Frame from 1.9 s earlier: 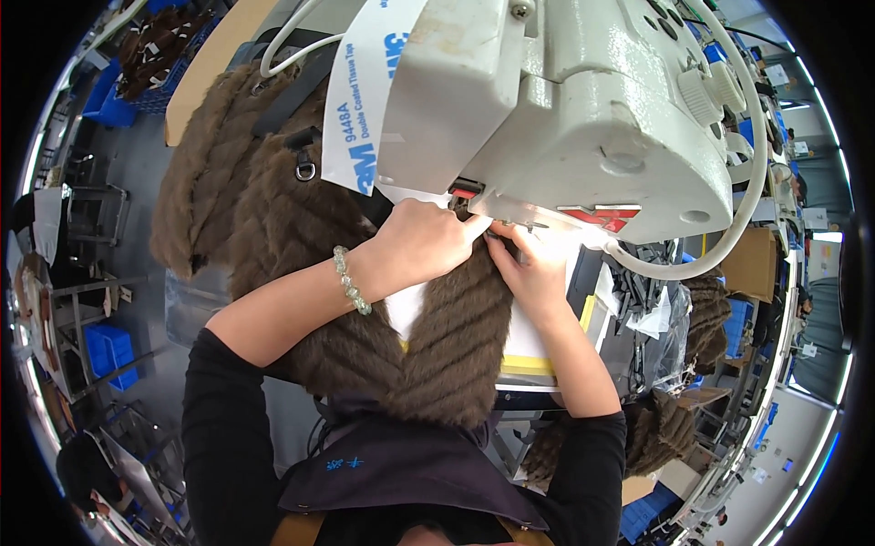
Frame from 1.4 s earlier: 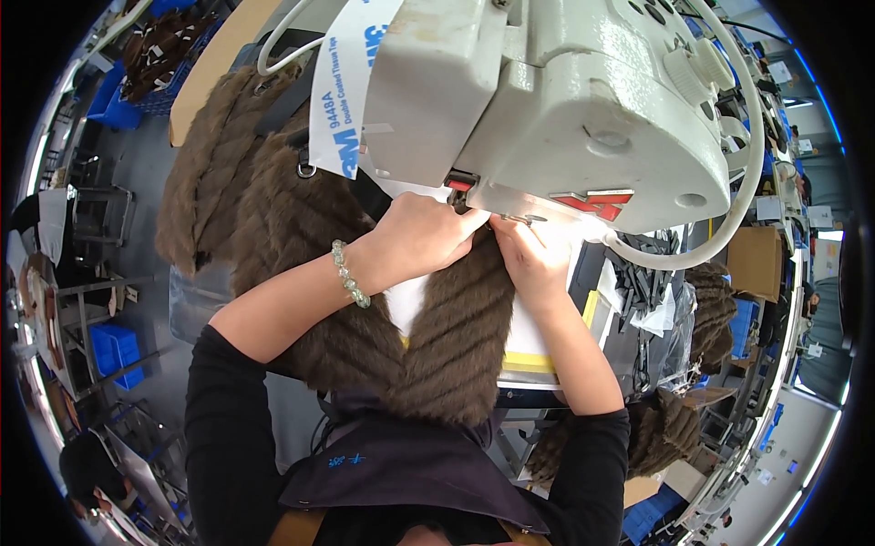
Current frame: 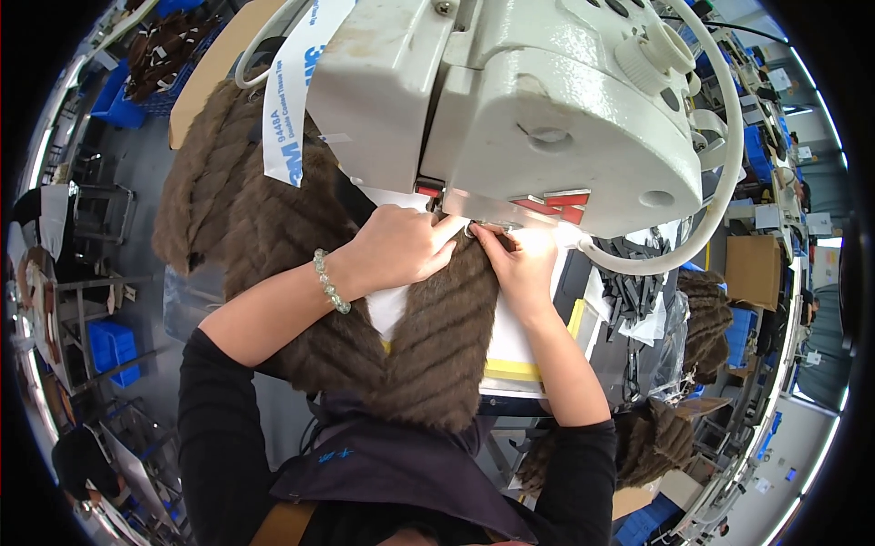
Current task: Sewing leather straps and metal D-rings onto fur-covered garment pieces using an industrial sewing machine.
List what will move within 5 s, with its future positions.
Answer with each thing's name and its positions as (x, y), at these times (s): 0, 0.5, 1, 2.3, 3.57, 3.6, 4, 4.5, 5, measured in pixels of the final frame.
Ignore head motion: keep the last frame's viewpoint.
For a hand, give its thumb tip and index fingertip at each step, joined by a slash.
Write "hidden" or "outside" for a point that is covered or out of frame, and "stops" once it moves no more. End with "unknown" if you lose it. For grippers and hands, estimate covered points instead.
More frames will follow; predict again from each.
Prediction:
left hand: (448, 244)/(452, 210) (452, 242)/(447, 226) (450, 240)/(455, 226) (460, 248)/(444, 238) (455, 242)/(457, 227) (456, 242)/(457, 228) (447, 241)/(464, 223) (446, 229)/(463, 213) (433, 247)/(459, 223)
right hand: (481, 232)/(486, 227) (476, 232)/(483, 229) (486, 240)/(490, 236) (485, 247)/(487, 230) (489, 235)/(487, 225) (489, 234)/(486, 225) (493, 235)/(485, 221) (498, 223)/(496, 215) (488, 233)/(486, 222)

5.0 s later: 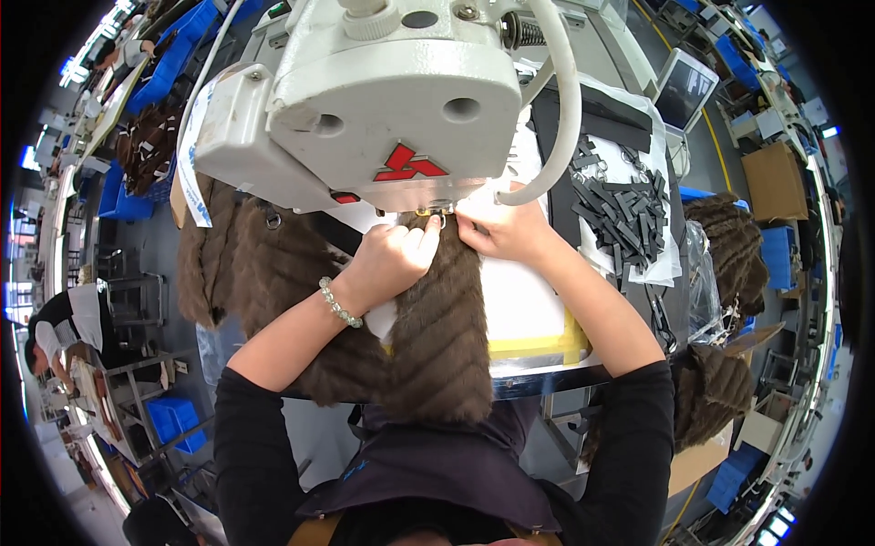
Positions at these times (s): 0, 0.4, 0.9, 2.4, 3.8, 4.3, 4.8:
brown fur piece with black strap and D-ring: (442, 325) (444, 323) (446, 325) (452, 350) (435, 353) stops
left hand: (418, 250)/(435, 221) (419, 245)/(440, 221) (433, 265)/(451, 243) (464, 307)/(459, 283) (441, 300)/(430, 304) (437, 309)/(421, 306) (435, 305)/(429, 296)
right hand: (463, 221)/(455, 211) (473, 228)/(464, 216) (496, 235)/(502, 210) (482, 315)/(477, 287) (463, 296)/(473, 307) (462, 298)/(470, 310) (453, 316)/(465, 300)

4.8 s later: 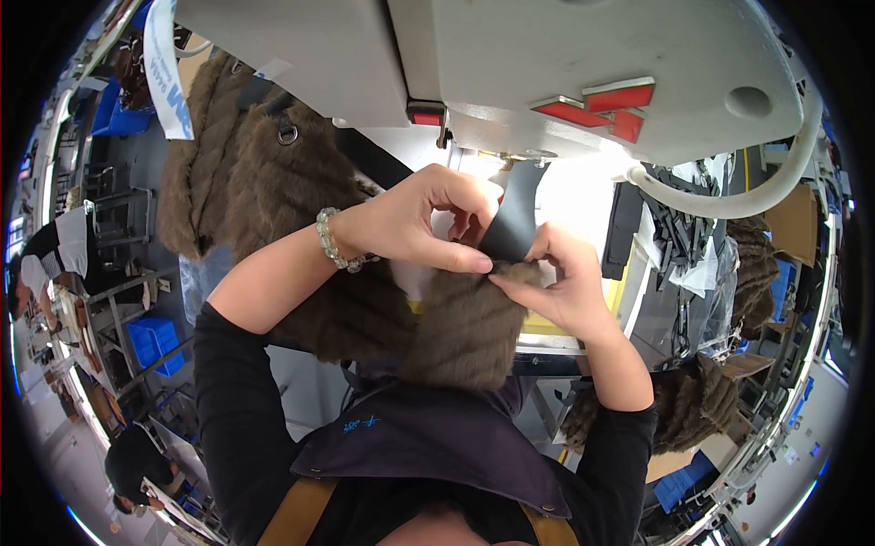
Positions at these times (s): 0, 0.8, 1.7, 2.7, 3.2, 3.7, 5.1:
brown fur piece with black strap and D-ring: (469, 328) (465, 336) (463, 336) (461, 321) (458, 326) (462, 323) (677, 400)
left hand: (484, 268)/(477, 255) (432, 292)/(434, 272) (436, 299)/(471, 242) (515, 248)/(442, 254) (482, 290)/(442, 273) (479, 303)/(441, 265) (476, 247)/(488, 236)
right hand: (495, 280)/(512, 265) (500, 279)/(510, 296) (497, 286)/(504, 297) (503, 256)/(506, 279) (506, 271)/(507, 287) (520, 263)/(503, 276) (738, 429)/(739, 447)

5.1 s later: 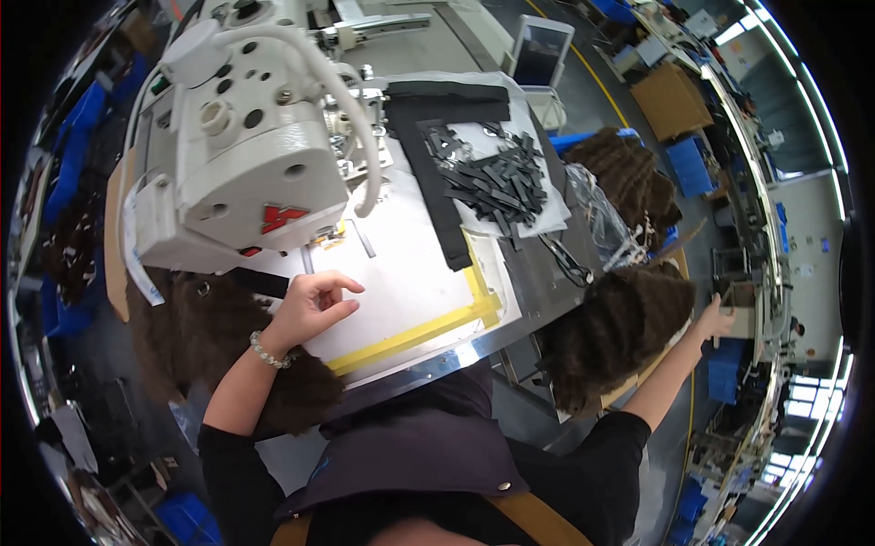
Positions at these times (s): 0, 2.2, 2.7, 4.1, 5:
left hand: (354, 305)/(359, 293) (443, 241)/(434, 226) (441, 242)/(436, 225) (444, 243)/(455, 219) (446, 241)/(443, 221)

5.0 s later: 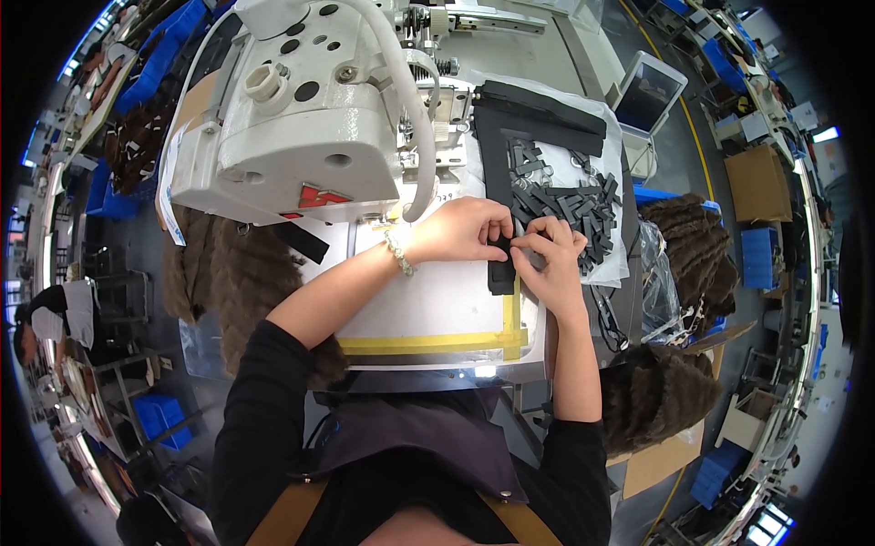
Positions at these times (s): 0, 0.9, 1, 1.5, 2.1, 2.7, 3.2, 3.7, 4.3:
left hand: (498, 259)/(502, 237) (497, 263)/(498, 243) (497, 264)/(497, 243) (497, 265)/(499, 241) (499, 261)/(500, 239) (497, 260)/(501, 238) (496, 252)/(503, 235) (499, 241)/(512, 218) (494, 223)/(510, 201)
right hand: (515, 255)/(516, 249) (512, 264)/(518, 252) (512, 265)/(517, 252) (512, 264)/(514, 256) (508, 263)/(515, 254) (510, 261)/(516, 252) (510, 261)/(516, 253) (519, 245)/(521, 236) (513, 241)/(511, 215)

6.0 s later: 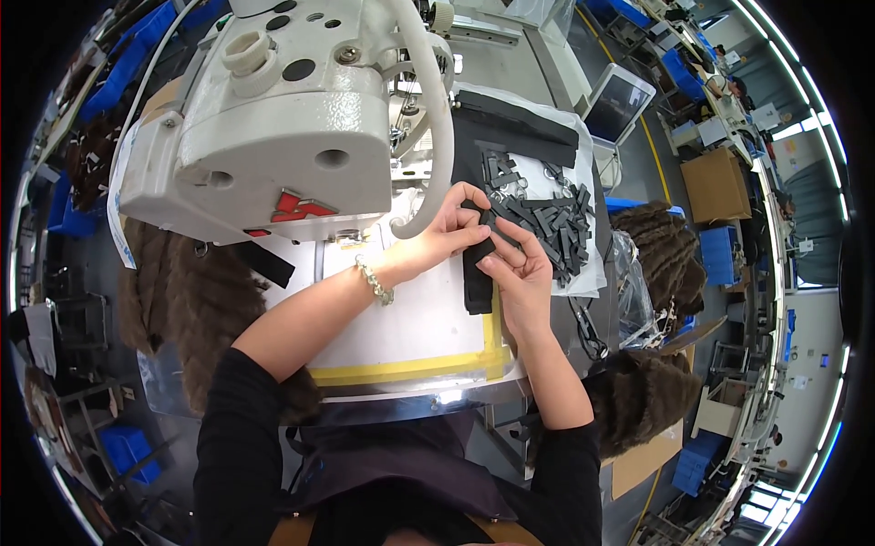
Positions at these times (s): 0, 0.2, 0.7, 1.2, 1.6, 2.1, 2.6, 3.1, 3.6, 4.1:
black leather strap: (480, 240) (479, 241) (479, 242) (482, 236) (486, 236) (491, 237) (490, 237) (489, 241) (450, 242) (405, 255)
left hand: (488, 231)/(486, 213) (488, 229)/(485, 213) (490, 228)/(487, 212) (494, 245)/(489, 214) (495, 258)/(492, 216) (483, 239)/(483, 212) (483, 252)/(485, 225) (503, 270)/(538, 255) (400, 313)/(413, 303) (384, 311)/(393, 306)
right hand: (482, 260)/(495, 221) (480, 261)/(495, 220) (482, 260)/(496, 217) (488, 255)/(499, 217) (493, 250)/(502, 220) (492, 254)/(502, 226) (495, 254)/(501, 228) (489, 257)/(487, 234) (446, 270)/(437, 251) (421, 263)/(404, 248)

